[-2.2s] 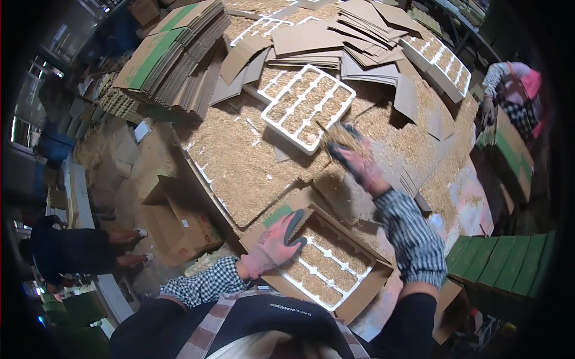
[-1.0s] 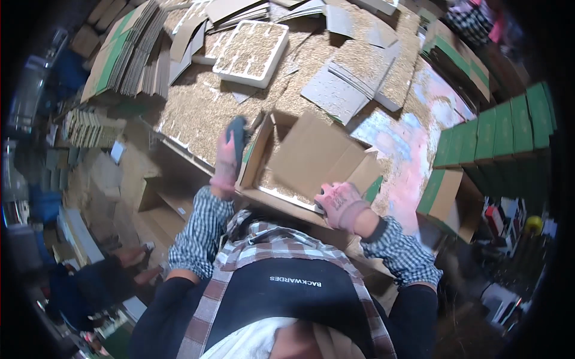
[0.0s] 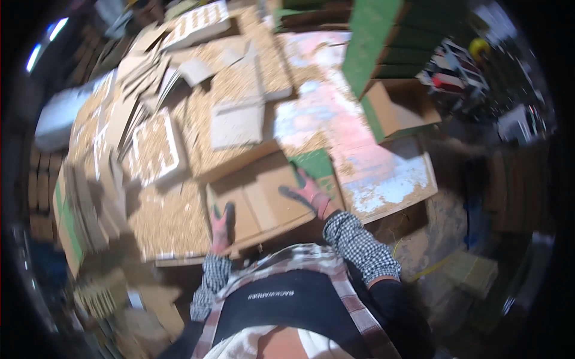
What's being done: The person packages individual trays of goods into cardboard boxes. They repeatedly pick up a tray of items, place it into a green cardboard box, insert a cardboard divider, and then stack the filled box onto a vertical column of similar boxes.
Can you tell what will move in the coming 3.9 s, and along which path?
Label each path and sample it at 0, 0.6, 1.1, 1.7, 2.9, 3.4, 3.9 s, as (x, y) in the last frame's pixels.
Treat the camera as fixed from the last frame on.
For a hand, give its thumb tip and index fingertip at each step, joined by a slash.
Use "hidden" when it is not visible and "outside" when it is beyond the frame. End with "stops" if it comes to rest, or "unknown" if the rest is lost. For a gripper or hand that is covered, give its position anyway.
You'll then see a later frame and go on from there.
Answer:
green and brown cardboard box: (261, 197) (385, 94) (400, 99) stops
green and brown cardboard box: (316, 171) (316, 171) (285, 200) (251, 231) (258, 198) (232, 210) (220, 206)
brown cardboard divider: (259, 205) (376, 104) hidden hidden hidden hidden hidden
left hand: (228, 209)/(221, 202) (365, 101)/(354, 98) (294, 239)/(264, 216) (252, 273)/(261, 251) (219, 218)/(210, 205) (265, 244)/(264, 229) (225, 223)/(212, 214)
right hand: (285, 189)/(294, 167) (413, 113)/(404, 109) (336, 233)/(338, 219) (354, 193)/(360, 166) (290, 238)/(285, 192) (286, 178)/(282, 155) (201, 147)/(204, 150)

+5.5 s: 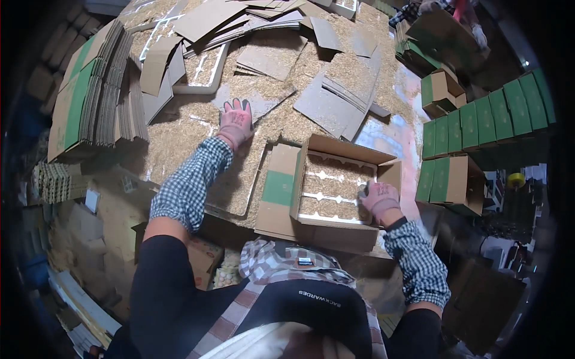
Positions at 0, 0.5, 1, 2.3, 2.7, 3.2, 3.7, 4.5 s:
green and brown cardboard box: (346, 190) (337, 203) (331, 183) (475, 182) stops
green and brown cardboard box: (279, 187) (279, 187) (279, 187) (347, 195) (362, 218) (365, 198) (341, 180) (300, 207)
white foam tray with husks: (337, 189) (354, 217) hidden hidden hidden hidden hidden hidden
grey cardboard divider: (253, 101) (334, 181) (322, 185) hidden hidden hidden hidden hidden
bunch of grey cardboard dividers: (346, 88) (346, 88) (346, 88) (346, 88) (346, 88) (346, 88) (346, 88) (337, 63)
left hand: (250, 126)/(241, 105) (307, 217)/(317, 212) (295, 156)/(293, 141) (316, 242)/(325, 210) (322, 202)/(320, 179) (308, 211)/(308, 171) (343, 203)/(361, 187) (260, 202)/(254, 189)
right hand: (359, 194)/(372, 183) (387, 188)/(392, 173) (348, 187)/(364, 174) (394, 224)/(390, 219) (416, 202)/(418, 178) (385, 179)/(398, 160) (358, 233)/(366, 208) (355, 90)/(371, 89)

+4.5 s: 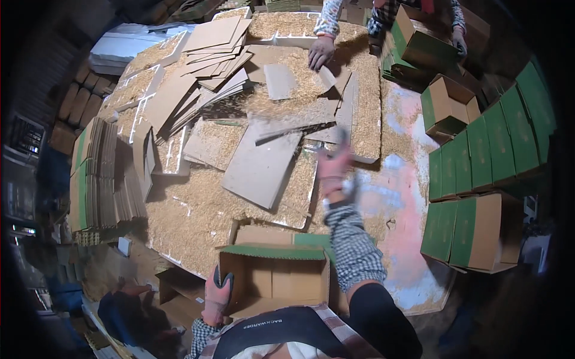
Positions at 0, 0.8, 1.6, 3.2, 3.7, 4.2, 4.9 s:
green and brown cardboard box: (274, 278) (273, 277) (331, 261) (457, 205) (503, 224) stops
green and brown cardboard box: (296, 239) (296, 239) (296, 239) (296, 239) (296, 239) (324, 303) (316, 277)
white foam tray with husks: (361, 130) (372, 141) (334, 252) hidden hidden hidden hidden
left hand: (230, 276)/(226, 264) (229, 264)/(226, 254) (265, 207)/(271, 202) (364, 223)/(373, 195) (393, 236)/(399, 217) (279, 334)/(299, 317) (268, 301)/(268, 260)
right hand: (323, 147)/(346, 137) (394, 152)/(406, 144) (363, 266)/(372, 246) (491, 267)/(499, 247) (467, 279)/(473, 271) (401, 301)/(409, 271) (334, 268)/(350, 248)

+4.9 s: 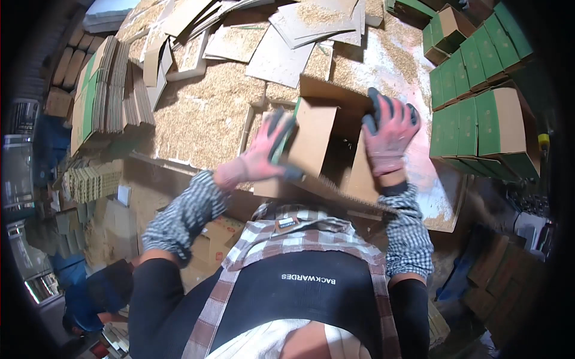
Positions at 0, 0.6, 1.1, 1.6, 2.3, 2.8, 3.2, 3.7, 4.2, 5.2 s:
green and brown cardboard box: (337, 148) (299, 134) (333, 155) (327, 146) (311, 145) (318, 149) (315, 141) (306, 143) (314, 157) (309, 136)
white foam tray with husks: (214, 136) (214, 136) (220, 142) (209, 130) (311, 142) (309, 144) (309, 144) (309, 144) (309, 144) hidden
brown cardboard divider: (235, 42) (235, 42) (235, 42) (235, 42) (235, 42) (256, 52) (236, 45) (256, 28) stops
large creased cardboard sheet: hidden hidden hidden hidden hidden hidden hidden (287, 75) (316, 82) (272, 54)
grey cardboard divider: hidden hidden hidden hidden hidden hidden hidden hidden (316, 158) (304, 142)
left hand: (289, 177)/(288, 125) (336, 168)/(357, 149) (209, 172)/(197, 183) (173, 166)/(185, 150) (268, 145)/(259, 142) (236, 57)/(217, 49) (211, 59)/(208, 58) (255, 111)/(257, 98) (291, 155)/(299, 153) (269, 125)/(271, 119)
right hand: (357, 129)/(371, 100) (346, 194)/(359, 174) (376, 170)/(389, 142) (366, 161)/(363, 131) (361, 171)/(373, 134) (365, 169)/(366, 148) (357, 163)/(361, 142) (345, 158)/(352, 133) (357, 119)/(367, 104) (341, 145)/(354, 126)

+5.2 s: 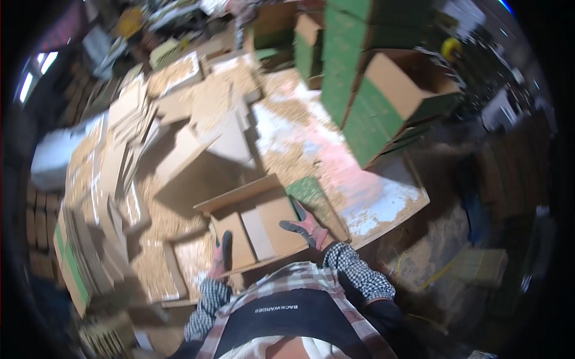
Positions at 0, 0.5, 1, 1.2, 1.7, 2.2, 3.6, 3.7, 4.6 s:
green and brown cardboard box: (256, 229) (466, 68) (380, 102) stops
green and brown cardboard box: (314, 202) (314, 202) (293, 223) (287, 229) (251, 263) (258, 257) (290, 242) (294, 271) (246, 234)
white foam tray with husks: (155, 269) (155, 269) (155, 269) (155, 269) (155, 269) (155, 269) (222, 244) (256, 233) (265, 232)
large creased cardboard sheet: (199, 180) (199, 180) (199, 180) (199, 180) (199, 180) (199, 180) (199, 180) (199, 180) (193, 161)
grey cardboard divider: (258, 233) (446, 87) hidden hidden hidden hidden hidden hidden hidden
left hand: (226, 234)/(225, 227) (383, 79)/(375, 63) (262, 263)/(252, 244) (278, 282)/(274, 254) (257, 263)/(263, 248) (221, 250)/(226, 237) (190, 283)/(187, 270) (217, 270)/(202, 253) (196, 197)/(189, 183)
right hand: (285, 221)/(289, 198) (458, 119)/(455, 111) (343, 239)/(348, 218) (353, 217)/(349, 207) (281, 202)/(298, 169) (302, 274)/(287, 238) (314, 220)/(305, 198) (316, 217)/(313, 199) (311, 223)/(306, 198)

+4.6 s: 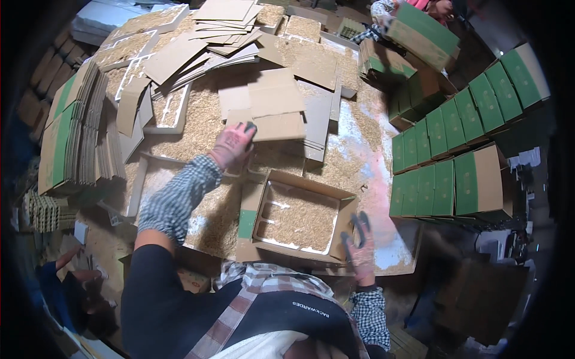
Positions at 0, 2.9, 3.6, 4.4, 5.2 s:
green and brown cardboard box: (304, 220) (497, 186) stops
green and brown cardboard box: (249, 220) (318, 254) (301, 240) (311, 229) (304, 224)
large creased cardboard sheet: (272, 112) (311, 146) stops
left hand: (252, 146)/(255, 129) (279, 281)/(300, 268) (255, 271)/(274, 247) (263, 248)/(263, 204) (336, 260)/(351, 252)
right hand: (344, 237)/(354, 215) (359, 245)/(368, 226) (360, 239)/(361, 218) (327, 191)/(338, 172) (347, 253)/(362, 242)

